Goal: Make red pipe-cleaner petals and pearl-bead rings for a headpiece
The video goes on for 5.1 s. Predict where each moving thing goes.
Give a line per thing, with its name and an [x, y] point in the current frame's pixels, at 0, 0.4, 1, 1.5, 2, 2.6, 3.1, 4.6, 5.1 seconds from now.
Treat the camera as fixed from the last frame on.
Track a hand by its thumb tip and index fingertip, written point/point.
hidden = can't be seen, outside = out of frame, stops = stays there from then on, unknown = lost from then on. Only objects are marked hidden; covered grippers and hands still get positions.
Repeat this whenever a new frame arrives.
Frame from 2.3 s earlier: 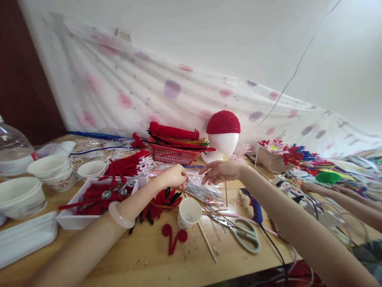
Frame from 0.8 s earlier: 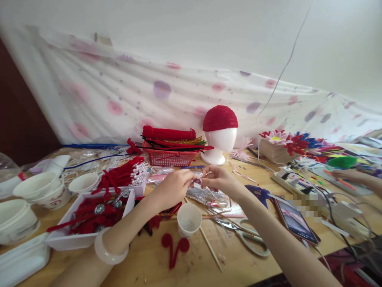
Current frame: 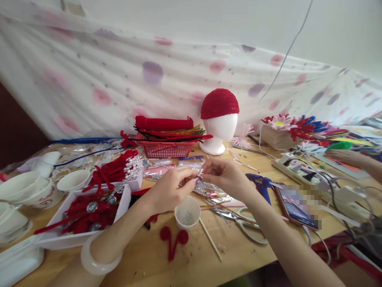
small pearl-bead ring: [199, 174] [195, 170] [196, 176] [201, 184] [199, 182] [200, 180] [200, 177] [201, 169] [200, 169]
left hand: [194, 178]/[198, 187] [190, 170]/[187, 181] [192, 174]/[190, 186] [197, 182]/[193, 194] [197, 180]/[194, 191] [196, 182]/[195, 192] [196, 183]/[198, 186] [199, 176]/[201, 178] [197, 174]/[198, 180]
right hand: [195, 177]/[202, 175] [197, 174]/[197, 176] [201, 178]/[197, 178] [203, 184]/[198, 183] [204, 182]/[201, 178] [202, 178]/[199, 179] [202, 174]/[200, 177] [202, 175]/[201, 172] [202, 177]/[201, 180]

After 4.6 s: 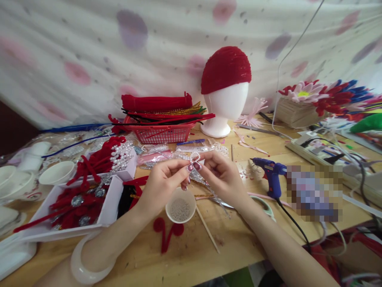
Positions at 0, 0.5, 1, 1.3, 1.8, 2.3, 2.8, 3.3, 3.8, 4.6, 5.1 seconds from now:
small pearl-bead ring: [195, 158] [194, 158] [195, 158] [196, 159] [195, 158] [200, 162] [198, 163] [193, 167] [194, 164] [196, 162] [196, 159]
right hand: [197, 166]/[196, 162] [196, 169]/[195, 172] [198, 168]/[196, 170] [197, 169]/[196, 171] [199, 169]/[191, 165] [193, 172]/[189, 164] [201, 161]/[199, 162] [195, 166]/[195, 167] [195, 161]/[197, 169] [193, 168]/[191, 162] [199, 158]/[195, 154]

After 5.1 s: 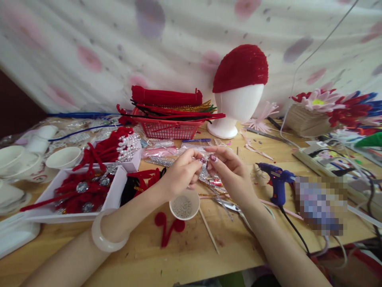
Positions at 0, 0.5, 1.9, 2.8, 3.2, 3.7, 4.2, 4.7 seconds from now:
small pearl-bead ring: [205, 158] [208, 157] [215, 167] [214, 159] [217, 161] [199, 139] [155, 131] [174, 177]
red pipe-cleaner spiral petal: [161, 222] [161, 222] [161, 222] [161, 222] [161, 222] [161, 222] [159, 217] [182, 172]
left hand: [202, 163]/[203, 161] [205, 161]/[206, 163] [205, 169]/[201, 169] [205, 165]/[201, 166] [208, 165]/[202, 165] [191, 145]/[186, 145] [146, 139]/[145, 140] [158, 178]/[156, 181]
right hand: [209, 157]/[205, 152] [214, 155]/[209, 151] [216, 169]/[214, 157] [222, 157]/[220, 155] [225, 158]/[217, 154] [224, 169]/[225, 172] [165, 224]/[161, 228] [179, 183]/[179, 174]

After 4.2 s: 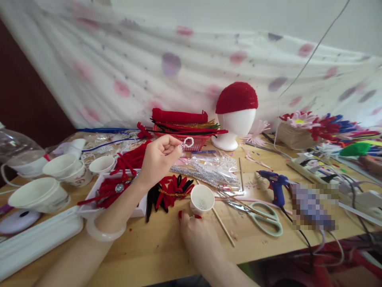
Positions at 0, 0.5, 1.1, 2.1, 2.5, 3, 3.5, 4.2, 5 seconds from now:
small pearl-bead ring: [189, 142] [207, 170] [206, 171] [208, 173] [209, 185] [209, 186] [218, 185] [214, 180] [211, 186]
red pipe-cleaner spiral petal: [181, 215] [212, 168] [206, 171] [206, 174] stops
left hand: [182, 148]/[181, 148] [197, 171]/[195, 174] [200, 173]/[194, 176] [202, 175]/[195, 177] [212, 188]/[200, 187] [212, 189]/[203, 188] [209, 192]/[205, 197] [205, 185]/[201, 187] [210, 188]/[203, 189]
right hand: [186, 223]/[182, 226] [211, 175]/[206, 171] [207, 179]/[202, 175] [222, 180]/[221, 165] [211, 189]/[205, 181] [214, 183]/[212, 191] [222, 181]/[214, 183] [217, 175]/[212, 179] [214, 187]/[213, 190]

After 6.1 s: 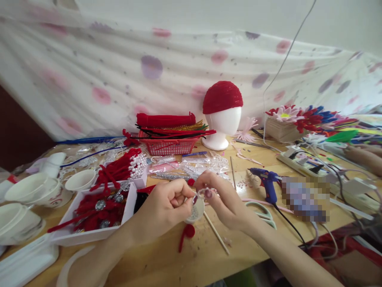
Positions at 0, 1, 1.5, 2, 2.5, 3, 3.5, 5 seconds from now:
small pearl-bead ring: [202, 193] [200, 200] [201, 193] [199, 182] [200, 187] [200, 190] [205, 189] [139, 231]
left hand: [194, 200]/[188, 206] [192, 210]/[186, 212] [188, 200]/[189, 213] [185, 191]/[189, 198] [192, 194]/[192, 200] [199, 188]/[198, 200] [204, 191]/[205, 184] [145, 242]/[151, 222]
right hand: [202, 187]/[198, 194] [197, 198]/[207, 213] [192, 188]/[205, 202] [204, 177]/[200, 186] [203, 179]/[203, 192] [203, 184]/[200, 198] [217, 182]/[197, 193] unknown

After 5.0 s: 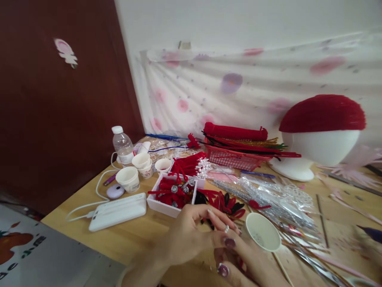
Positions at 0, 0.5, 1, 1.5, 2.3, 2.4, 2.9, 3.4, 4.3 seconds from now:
small pearl-bead ring: [227, 230] [249, 246] [245, 243] [253, 244] [257, 246] [257, 246] [259, 246] [257, 243] [203, 216]
left hand: [238, 242]/[236, 227] [251, 258]/[259, 240] [236, 243]/[249, 236] [244, 247]/[258, 239] [278, 263]/[256, 220] [274, 263]/[256, 218] [256, 257]/[256, 220] [243, 238]/[265, 240] [213, 227]/[203, 214]

